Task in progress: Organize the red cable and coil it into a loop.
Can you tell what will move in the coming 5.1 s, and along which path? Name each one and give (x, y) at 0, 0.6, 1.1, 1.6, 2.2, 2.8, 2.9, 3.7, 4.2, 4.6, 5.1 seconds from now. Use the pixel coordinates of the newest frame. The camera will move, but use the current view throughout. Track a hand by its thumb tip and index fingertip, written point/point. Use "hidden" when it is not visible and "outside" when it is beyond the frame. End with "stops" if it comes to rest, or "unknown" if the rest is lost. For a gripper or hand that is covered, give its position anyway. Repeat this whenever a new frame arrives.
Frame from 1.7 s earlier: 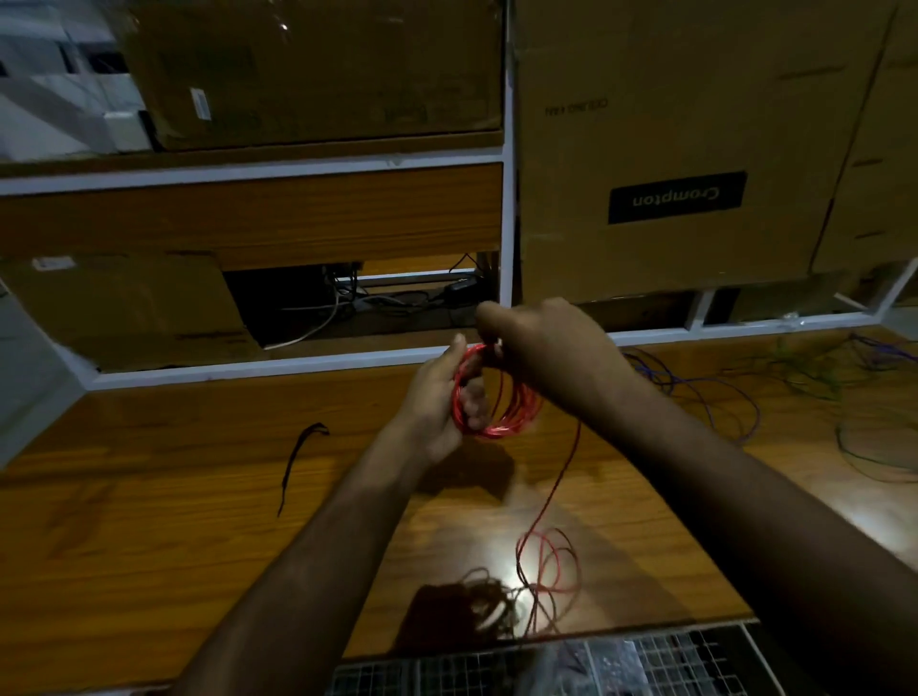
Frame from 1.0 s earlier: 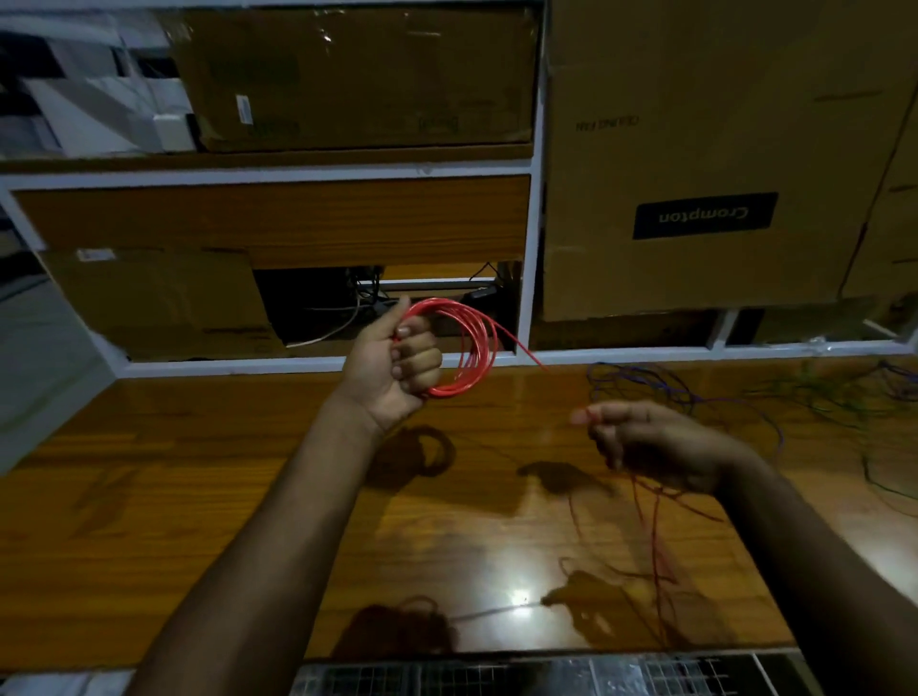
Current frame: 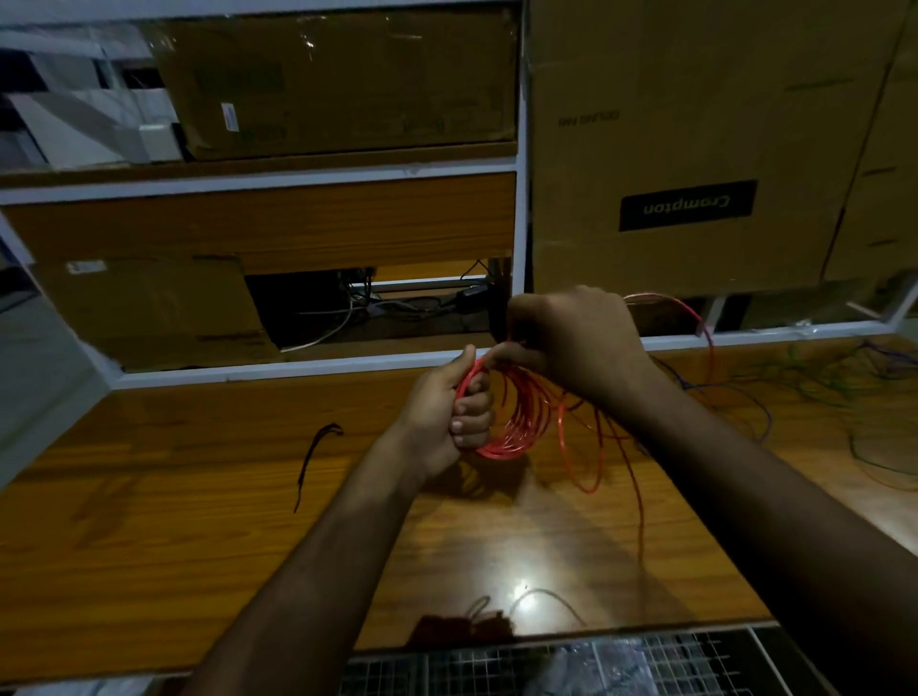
red cable: (505, 410) (469, 366) (462, 354) (464, 362) (510, 417) (509, 403) (505, 407) (460, 350) (507, 392) (488, 340) (504, 332)
left hand: (471, 347)/(475, 388) (430, 313)/(425, 353) (424, 306)/(421, 343) (422, 316)/(426, 349) (481, 356)/(497, 383) (472, 338)/(478, 384) (472, 339)/(472, 388) (416, 307)/(428, 342) (475, 335)/(471, 374) (450, 292)/(447, 328) (460, 291)/(473, 325)
right hand: (490, 343)/(508, 325) (559, 391)/(542, 413) (520, 417)/(486, 436) (575, 403)/(574, 411) (489, 379)/(479, 364) (485, 338)/(518, 345) (500, 336)/(532, 359) (488, 471)/(457, 468) (501, 314)/(521, 320) (554, 414)/(527, 399) (518, 469)/(492, 439)

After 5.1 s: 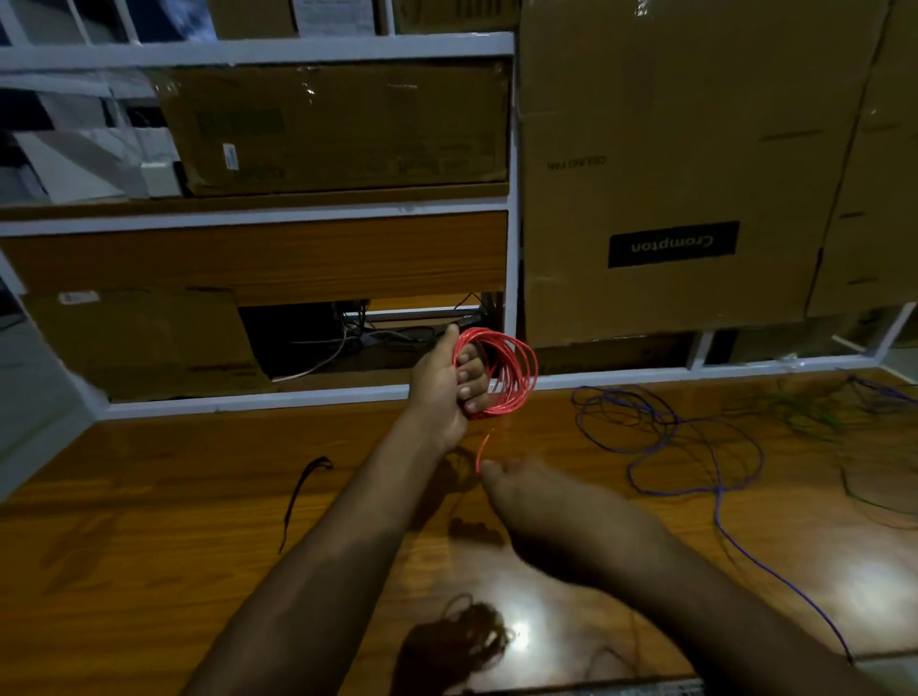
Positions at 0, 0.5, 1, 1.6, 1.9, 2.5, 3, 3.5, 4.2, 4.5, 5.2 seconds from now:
red cable: (495, 372) (521, 426) (452, 407) (497, 480) (516, 519) (477, 496) (496, 498) (530, 556) (525, 522) (528, 530) (520, 554)
left hand: (452, 330)/(465, 364) (488, 361)/(487, 399) (412, 362)/(409, 404) (463, 433)/(473, 468) (502, 469)/(527, 499) (437, 456)/(442, 489) (450, 456)/(469, 485) (504, 497)/(526, 507) (496, 470)/(498, 502) (506, 468)/(513, 508) (490, 463)/(521, 518)
right hand: (509, 513)/(483, 480) (485, 363)/(525, 363) (578, 462)/(554, 460) (534, 553)/(483, 526) (507, 536)/(487, 512) (602, 524)/(615, 556) (561, 631)/(526, 608) (491, 504)/(482, 489) (551, 498)/(527, 461) (525, 489)/(532, 487) (508, 510)/(509, 517)

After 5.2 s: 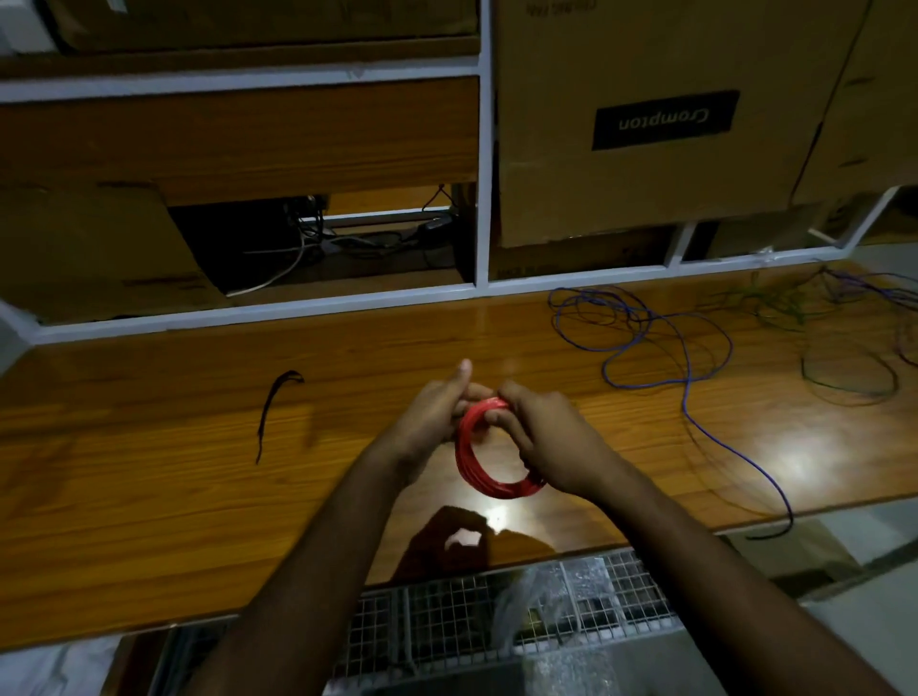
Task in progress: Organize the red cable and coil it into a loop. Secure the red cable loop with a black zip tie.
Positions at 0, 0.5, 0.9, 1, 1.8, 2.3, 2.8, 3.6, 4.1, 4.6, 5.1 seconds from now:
red cable: (499, 449) (500, 470) (553, 472) (566, 463) (398, 456) (240, 452) (232, 453) (311, 446) (481, 467) (579, 476) (527, 473)
black zip tie: hidden hidden hidden hidden hidden hidden (292, 386) (377, 391) (530, 414) (583, 444) (507, 458)
left hand: (467, 363)/(500, 415) (513, 377)/(503, 438) (524, 387)/(535, 435) (529, 387)/(544, 430) (374, 394)/(385, 436) (214, 403)/(218, 434) (208, 406)/(213, 435) (290, 390)/(293, 424) (463, 401)/(471, 440) (560, 407)/(562, 446) (521, 404)/(523, 436)
right hand: (487, 408)/(487, 414) (496, 427)/(502, 431) (553, 430)/(537, 447) (574, 417)/(562, 453) (398, 416)/(401, 444) (276, 398)/(270, 412) (300, 389)/(298, 382) (388, 384)/(388, 384) (542, 395)/(551, 407) (593, 414)/(598, 422) (523, 413)/(523, 425)

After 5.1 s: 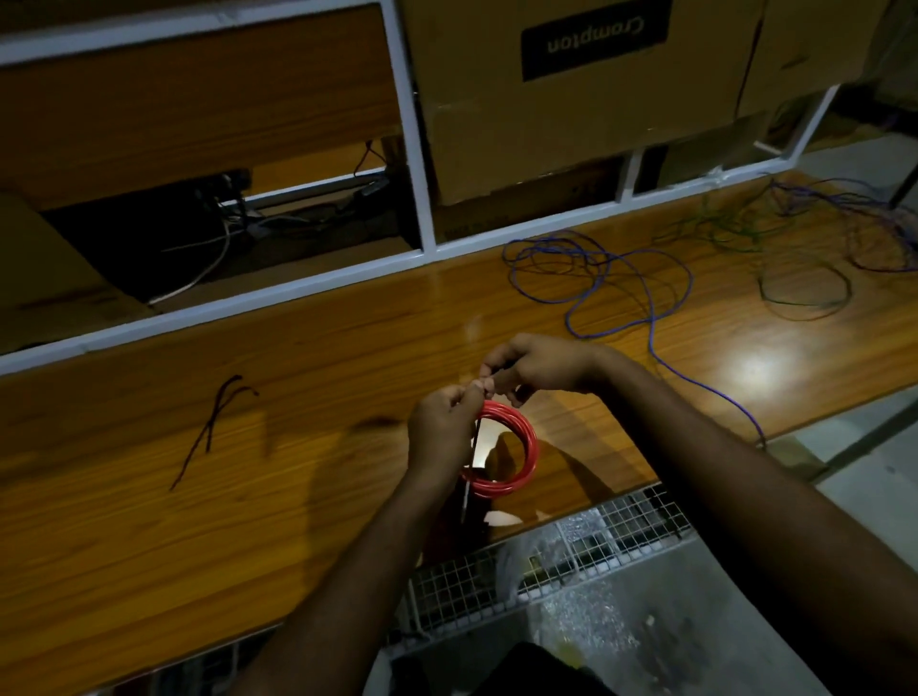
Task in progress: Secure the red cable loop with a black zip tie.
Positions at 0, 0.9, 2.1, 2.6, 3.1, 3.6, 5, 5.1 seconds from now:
red cable: (498, 449) (413, 425) (435, 496) (439, 506) (437, 513) (440, 509) (442, 492) (445, 495)
black zip tie: (475, 436) (383, 416) (425, 471) (431, 475) (433, 479) (434, 475) (437, 462) (439, 465)
left hand: (481, 377)/(488, 411) (383, 387)/(394, 389) (413, 421)/(430, 434) (423, 425)/(439, 430) (426, 427)/(443, 435) (430, 424)/(445, 434) (431, 408)/(447, 419) (434, 410)/(450, 421)
right hand: (486, 385)/(487, 398) (389, 482)/(373, 479) (433, 430)/(433, 419) (431, 427)/(426, 427) (429, 432)/(424, 432) (435, 425)/(434, 432) (444, 407)/(442, 411) (440, 411)/(439, 418)

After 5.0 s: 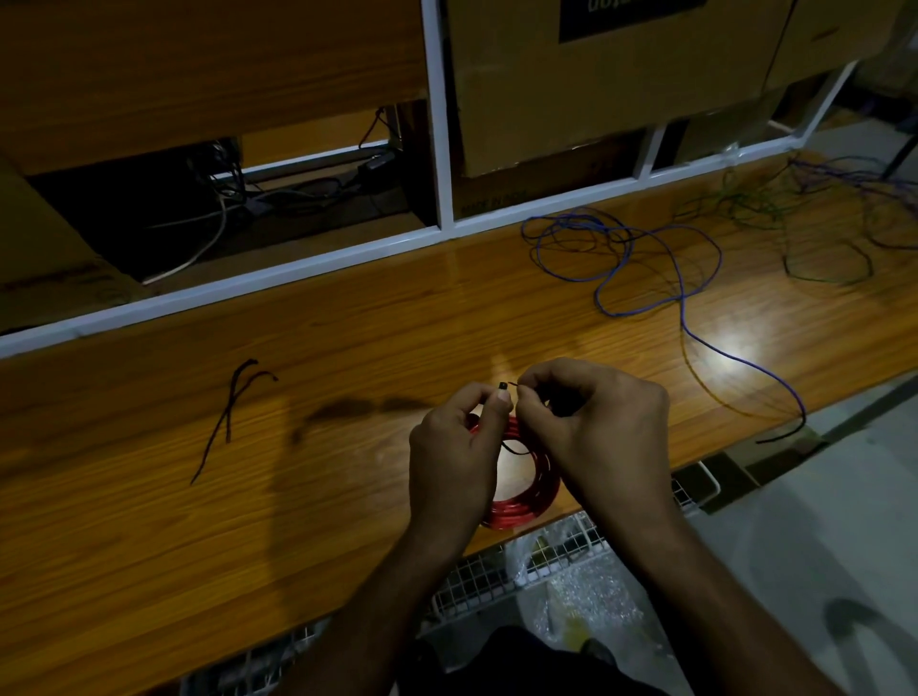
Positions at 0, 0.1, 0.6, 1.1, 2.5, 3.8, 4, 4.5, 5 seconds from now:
red cable: (516, 476) (519, 479) (518, 480) (523, 484) (523, 481) (469, 371) (473, 335) (465, 297) (476, 302)
black zip tie: (512, 445) (515, 447) (515, 449) (520, 456) (501, 385) (454, 331) (462, 301) (444, 265) (451, 270)
left hand: (500, 388)/(514, 399) (503, 390)/(518, 401) (504, 392)/(519, 403) (513, 400)/(528, 404) (487, 400)/(505, 434) (412, 323)/(431, 338) (457, 336)/(451, 326) (453, 301)/(440, 299) (477, 328)/(452, 315)
right hand: (520, 386)/(520, 391) (516, 391)/(516, 398) (518, 391)/(518, 398) (521, 393)/(514, 399) (504, 324)/(506, 337) (479, 369)/(472, 368) (483, 332)/(477, 330) (480, 295)/(481, 306) (527, 316)/(534, 292)

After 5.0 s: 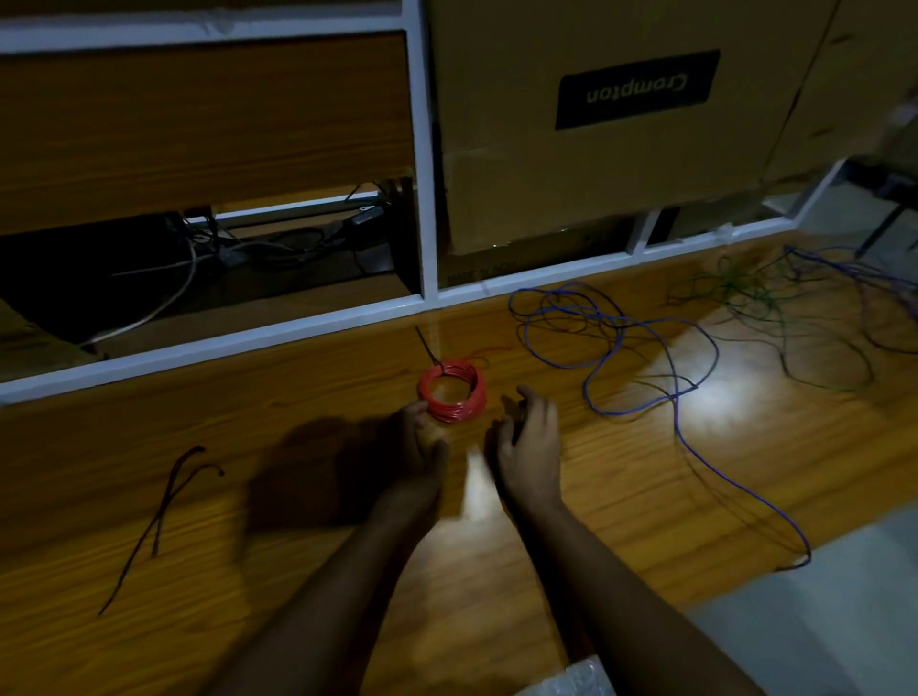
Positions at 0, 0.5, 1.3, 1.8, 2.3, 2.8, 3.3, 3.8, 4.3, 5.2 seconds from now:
red cable: (453, 392) (453, 392) (453, 392) (452, 391) (454, 384) (431, 395) (438, 403) (437, 397) (437, 398) (443, 411)
black zip tie: (429, 349) (429, 349) (429, 349) (426, 348) (417, 347) (390, 360) (410, 364) (423, 360) stops
left hand: (452, 430)/(426, 410) (577, 536)/(570, 483) (518, 520)/(502, 477) (445, 409)/(436, 383) (448, 382)/(423, 358) (424, 401)/(405, 393) (413, 401)/(425, 398) (410, 419)/(413, 403) (407, 383)/(403, 374) (403, 394)/(406, 398)
right hand: (508, 418)/(518, 389) (667, 487)/(705, 471) (581, 435)/(589, 437) (535, 350)/(518, 328) (494, 308)/(502, 307) (496, 387)/(499, 383) (446, 455)/(439, 455) (423, 421)/(427, 432) (427, 411)/(425, 426) (458, 405)/(465, 386)

